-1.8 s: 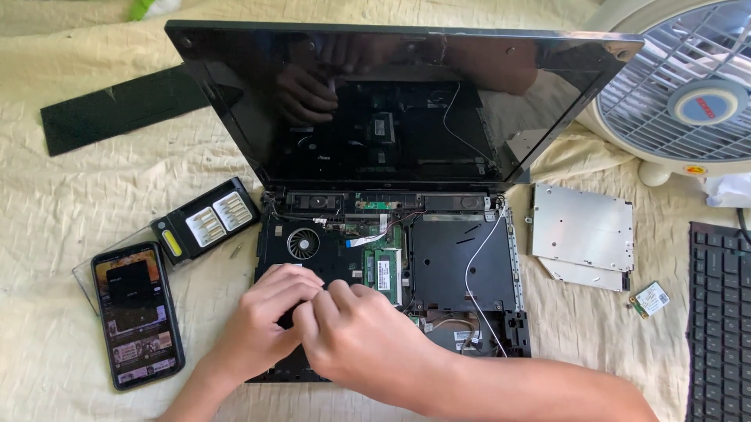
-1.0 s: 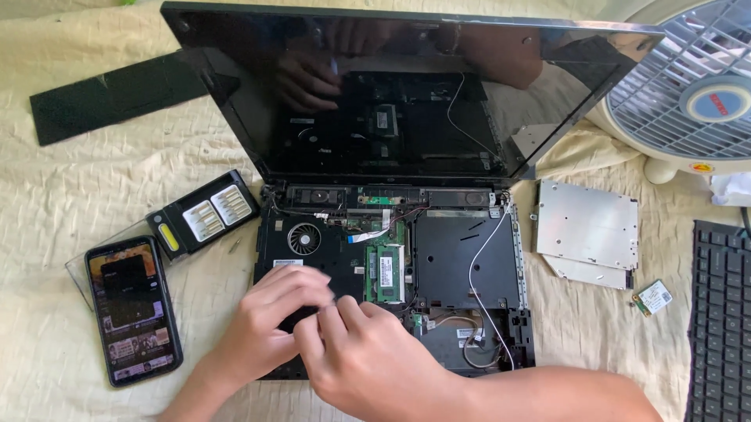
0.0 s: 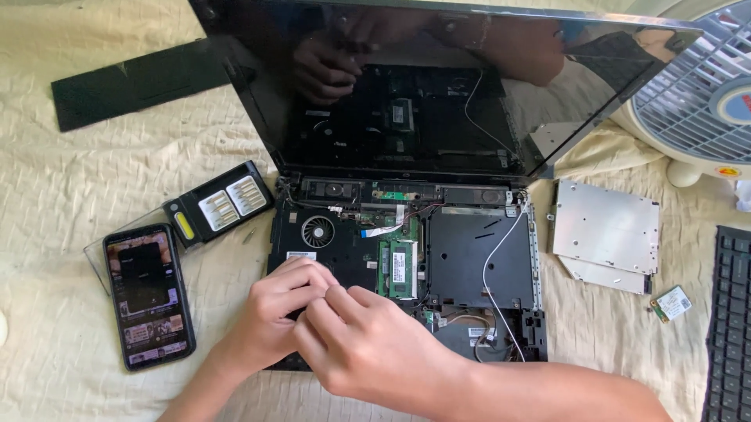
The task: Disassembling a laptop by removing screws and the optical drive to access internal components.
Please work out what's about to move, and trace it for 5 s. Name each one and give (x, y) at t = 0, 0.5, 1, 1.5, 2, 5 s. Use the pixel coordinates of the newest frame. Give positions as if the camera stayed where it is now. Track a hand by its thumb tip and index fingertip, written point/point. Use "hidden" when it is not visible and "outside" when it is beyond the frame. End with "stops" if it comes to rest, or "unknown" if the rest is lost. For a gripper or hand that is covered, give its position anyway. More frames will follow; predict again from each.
left hand: (331, 313)/(332, 308) (329, 315)/(346, 302) (320, 311)/(341, 301) (332, 319)/(334, 311) (324, 312)/(335, 302) (343, 322)/(348, 315)
right hand: (329, 328)/(323, 327) (352, 310)/(347, 312) (349, 318)/(334, 311) (338, 323)/(331, 320) (342, 306)/(334, 296) unknown

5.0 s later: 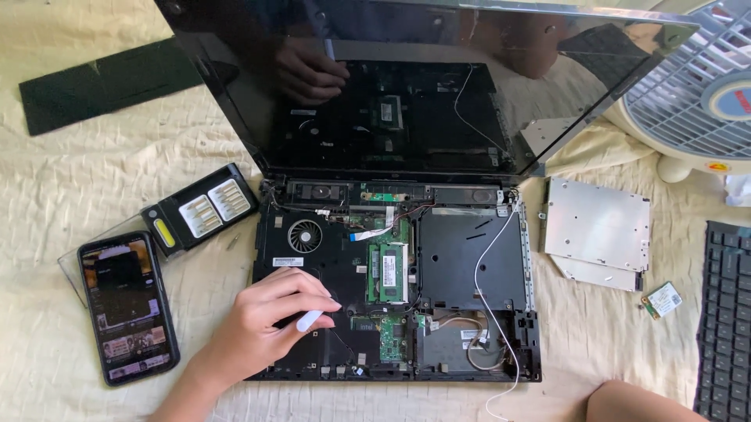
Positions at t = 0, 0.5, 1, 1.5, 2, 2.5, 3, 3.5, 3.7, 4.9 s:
white precision screwdriver: (310, 319) (289, 288) (275, 276) (277, 284) (277, 284) (276, 279) (279, 272) (282, 265) (283, 262) hidden
left hand: (328, 320)/(334, 313) (312, 298)/(319, 260) (275, 287)/(278, 272) (272, 289)/(282, 276) (273, 290)/(283, 277) (273, 287)/(284, 272) (275, 283)/(281, 273) (284, 299)/(286, 272) (294, 306)/(280, 279) (286, 281)/(293, 286)

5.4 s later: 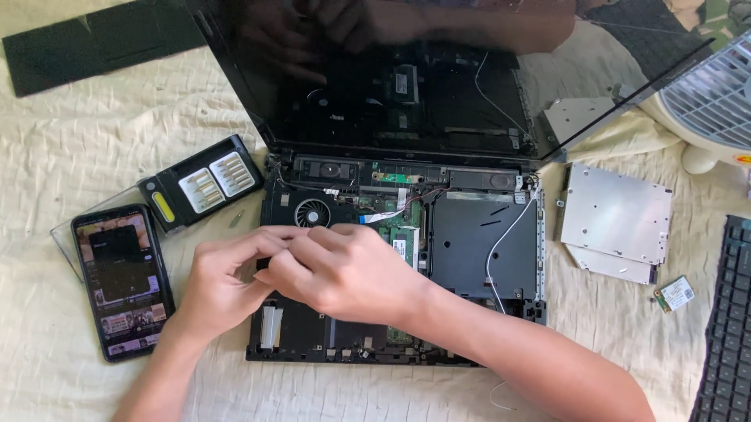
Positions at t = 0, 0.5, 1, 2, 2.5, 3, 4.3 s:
white precision screwdriver: hidden hidden hidden (277, 290) (277, 275) (288, 261) (281, 252)
left hand: (300, 269)/(296, 265) (294, 272)/(300, 249) (286, 256)/(308, 265) (301, 286)/(306, 260) (285, 275)/(308, 264) (299, 260)/(303, 273) (292, 260)/(312, 257)
right hand: (267, 267)/(283, 256) (281, 253)/(279, 251) (272, 273)/(284, 269) (275, 283)/(287, 283) (275, 272)/(278, 270) (279, 266)/(300, 264) outside/(380, 405)

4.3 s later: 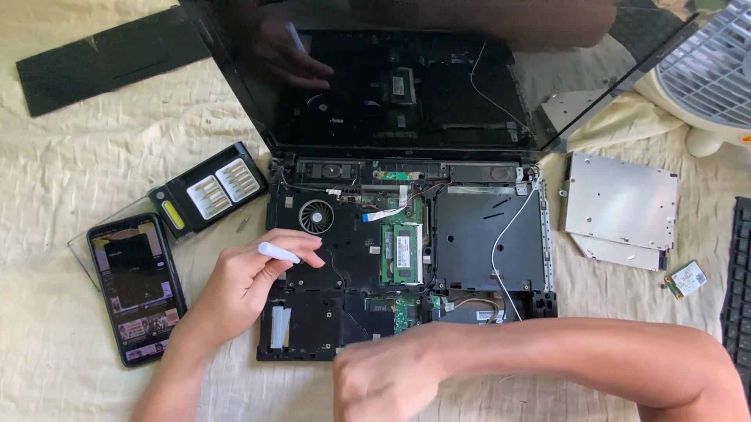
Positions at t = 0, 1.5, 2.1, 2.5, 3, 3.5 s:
white precision screwdriver: (282, 253) (286, 283) (284, 285) (281, 288) hidden hidden
left hand: (293, 261)/(312, 258) (294, 292)/(296, 286) (284, 291)/(297, 281) (281, 293)/(287, 282) (277, 281)/(283, 277) (284, 293)/(293, 281)
right hand: (349, 419)/(381, 401) outside/(410, 396) (340, 275)/(390, 281) (312, 279)/(292, 272) (309, 281)/(277, 278) (310, 291)/(286, 286)

